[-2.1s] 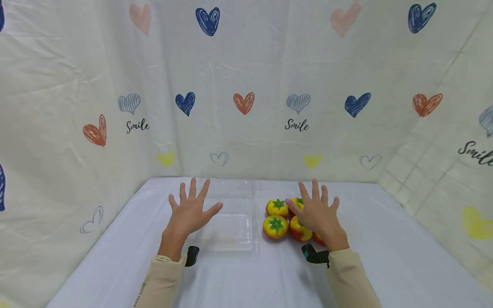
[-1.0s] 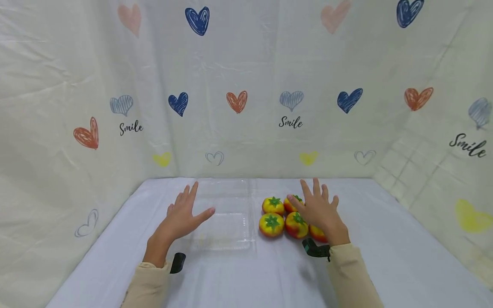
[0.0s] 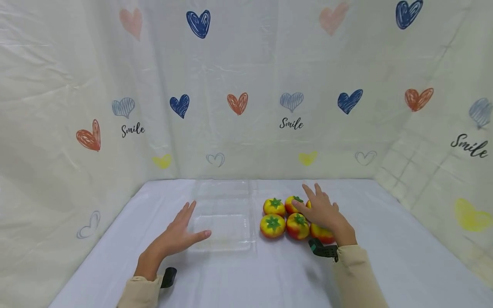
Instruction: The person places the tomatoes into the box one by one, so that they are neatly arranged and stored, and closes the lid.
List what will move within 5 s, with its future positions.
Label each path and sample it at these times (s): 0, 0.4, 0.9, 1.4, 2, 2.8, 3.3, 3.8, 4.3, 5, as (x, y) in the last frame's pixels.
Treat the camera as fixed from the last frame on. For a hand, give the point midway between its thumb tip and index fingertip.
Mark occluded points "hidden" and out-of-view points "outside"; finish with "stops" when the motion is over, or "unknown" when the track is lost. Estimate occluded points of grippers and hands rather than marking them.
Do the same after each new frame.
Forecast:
red and yellow tomato: hidden (315, 207) (315, 207) (315, 207) (314, 206) (317, 201) (312, 198) (307, 195) (301, 190) (273, 182)
right hand: (305, 195) (309, 197) (314, 199) (318, 203) (322, 206) (324, 199) (318, 197) (313, 192) (305, 187) (279, 176)

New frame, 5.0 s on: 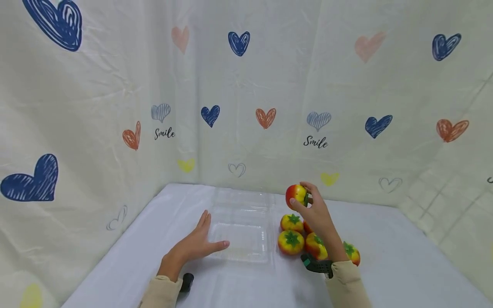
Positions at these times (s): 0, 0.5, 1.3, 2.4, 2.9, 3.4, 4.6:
red and yellow tomato: (297, 197) (279, 198) (250, 208) (224, 221) stops
right hand: (303, 191) (283, 194) (253, 204) (228, 218) (227, 220) (228, 220) (270, 209)

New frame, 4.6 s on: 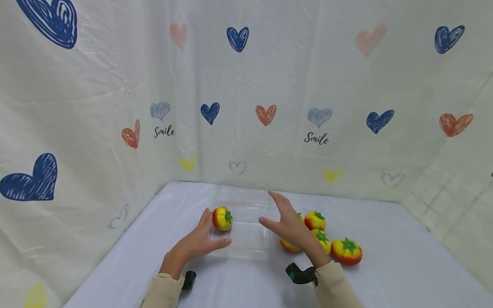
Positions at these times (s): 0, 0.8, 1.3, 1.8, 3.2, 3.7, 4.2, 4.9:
red and yellow tomato: (347, 252) (347, 252) (347, 252) (346, 250) (351, 225) (336, 215) (315, 214) (273, 216)
right hand: (271, 207) (325, 221) (341, 235) (346, 249) (357, 222) (341, 215) (319, 213) (277, 212)

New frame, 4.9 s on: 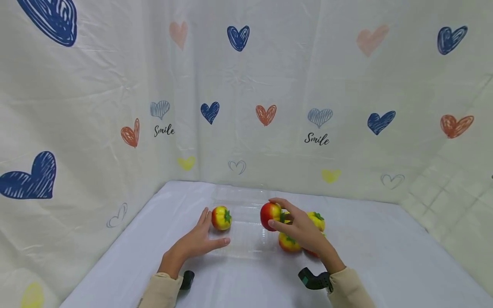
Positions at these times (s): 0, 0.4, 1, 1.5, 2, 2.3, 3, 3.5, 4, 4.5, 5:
red and yellow tomato: (272, 216) (249, 217) (232, 226) (223, 229) (221, 231) stops
right hand: (276, 213) (252, 214) (236, 220) (228, 227) (226, 228) (228, 230) (234, 226) (240, 219) (264, 207) (298, 197) (317, 205)

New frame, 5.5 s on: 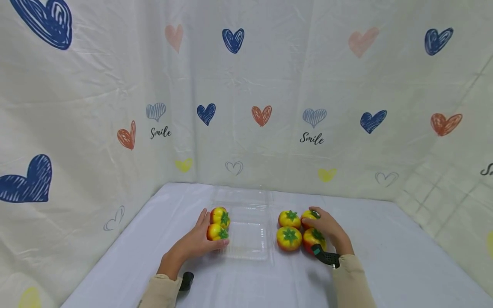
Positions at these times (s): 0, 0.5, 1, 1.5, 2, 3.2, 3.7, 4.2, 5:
red and yellow tomato: (311, 220) (313, 216) (313, 204) (304, 201) (290, 199) (250, 210) (241, 215) stops
right hand: (314, 215) (318, 212) (315, 200) (304, 196) (294, 194) (254, 208) (246, 215) (244, 219) (245, 220)

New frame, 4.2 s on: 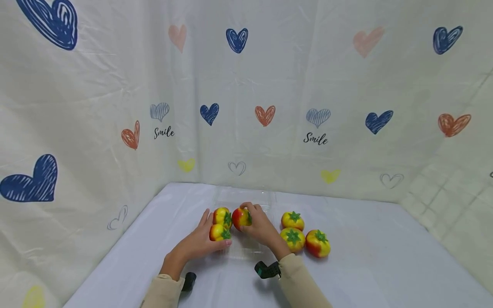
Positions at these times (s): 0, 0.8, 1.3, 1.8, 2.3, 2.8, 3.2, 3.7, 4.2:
right hand: (246, 219) (247, 221) (247, 220) (250, 219) (254, 215) (260, 211) (268, 208) (289, 210) (307, 222)

